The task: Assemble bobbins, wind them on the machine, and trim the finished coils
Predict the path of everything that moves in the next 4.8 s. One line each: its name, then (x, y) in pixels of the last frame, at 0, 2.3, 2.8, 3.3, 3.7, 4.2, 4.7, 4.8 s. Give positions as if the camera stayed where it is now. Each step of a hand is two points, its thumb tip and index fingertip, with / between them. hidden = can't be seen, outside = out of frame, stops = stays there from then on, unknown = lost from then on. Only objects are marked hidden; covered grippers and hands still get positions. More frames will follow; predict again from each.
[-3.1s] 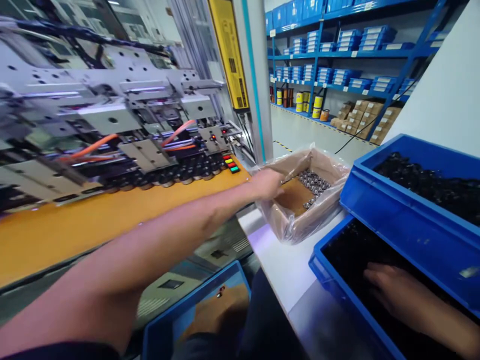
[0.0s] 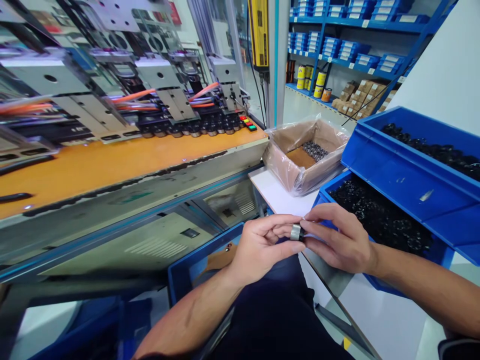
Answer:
silver metal ring core: (295, 232) (280, 220) (290, 216) (298, 228) (298, 229) (304, 233) stops
black plastic bobbin cap: (301, 232) (277, 221) (285, 216) hidden hidden hidden hidden hidden
left hand: (305, 250)/(302, 221) (295, 234)/(286, 206) (299, 230)/(296, 207) (308, 244)/(306, 216) (307, 248)/(305, 219) (315, 249)/(307, 222) (310, 247)/(307, 229) (313, 246)/(306, 223)

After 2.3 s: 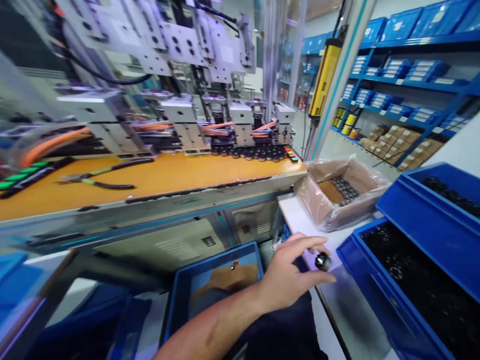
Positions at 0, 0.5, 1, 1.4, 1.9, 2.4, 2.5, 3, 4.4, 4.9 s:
silver metal ring core: (323, 262) (336, 260) (344, 277) (343, 278) (351, 285) (351, 289) (350, 285) (354, 285) hidden hidden
black plastic bobbin cap: (319, 262) (330, 259) hidden hidden hidden hidden hidden hidden hidden hidden
black plastic bobbin cap: hidden hidden (353, 278) (351, 282) (359, 287) (352, 283) (352, 280) (355, 280) hidden hidden
left hand: (339, 283)/(330, 247) (345, 280)/(342, 253) (352, 298)/(355, 267) (350, 304)/(352, 268) (363, 308)/(353, 273) (356, 304)/(356, 282) (362, 305)/(352, 274) (346, 292)/(359, 274) unknown

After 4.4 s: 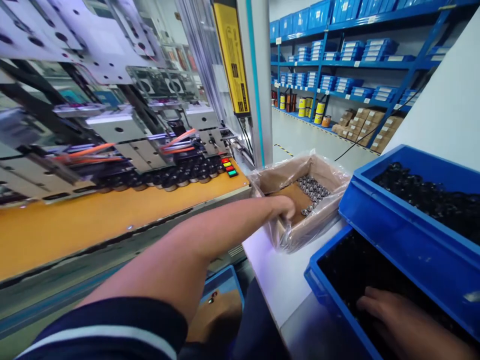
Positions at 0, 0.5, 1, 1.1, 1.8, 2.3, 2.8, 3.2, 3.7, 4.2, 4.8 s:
black plastic bobbin cap: hidden hidden hidden hidden (321, 331) outside outside outside outside outside outside

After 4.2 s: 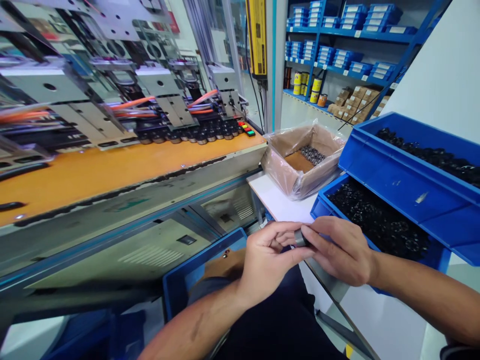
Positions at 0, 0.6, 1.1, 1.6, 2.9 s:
silver metal ring core: (299, 238) (293, 234) (276, 219) (286, 221) (305, 243)
black plastic bobbin cap: (305, 238) (293, 229) (271, 218) (281, 222) hidden
left hand: (313, 256)/(302, 225) (298, 242)/(297, 232) (290, 232)/(285, 213) (296, 237)/(292, 212) (313, 258)/(310, 233)
right hand: (309, 249)/(303, 236) (330, 228)/(326, 214) unknown

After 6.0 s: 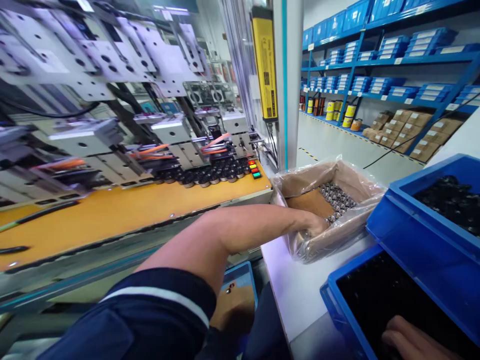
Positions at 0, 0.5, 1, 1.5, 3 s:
silver metal ring core: hidden (317, 202) outside outside outside

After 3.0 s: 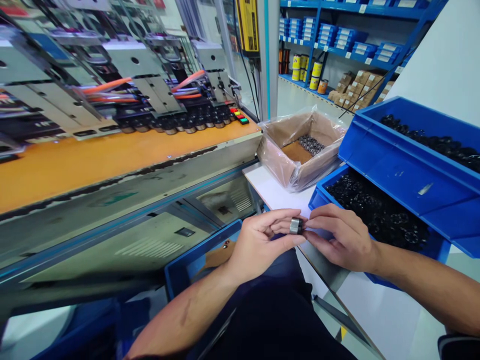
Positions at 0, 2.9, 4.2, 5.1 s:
silver metal ring core: (294, 226) (277, 218) (298, 237) (300, 232)
black plastic bobbin cap: (301, 227) (272, 218) hidden hidden
left hand: (306, 243)/(303, 213) (287, 233)/(284, 210) (307, 251)/(301, 221) (293, 237)/(301, 210)

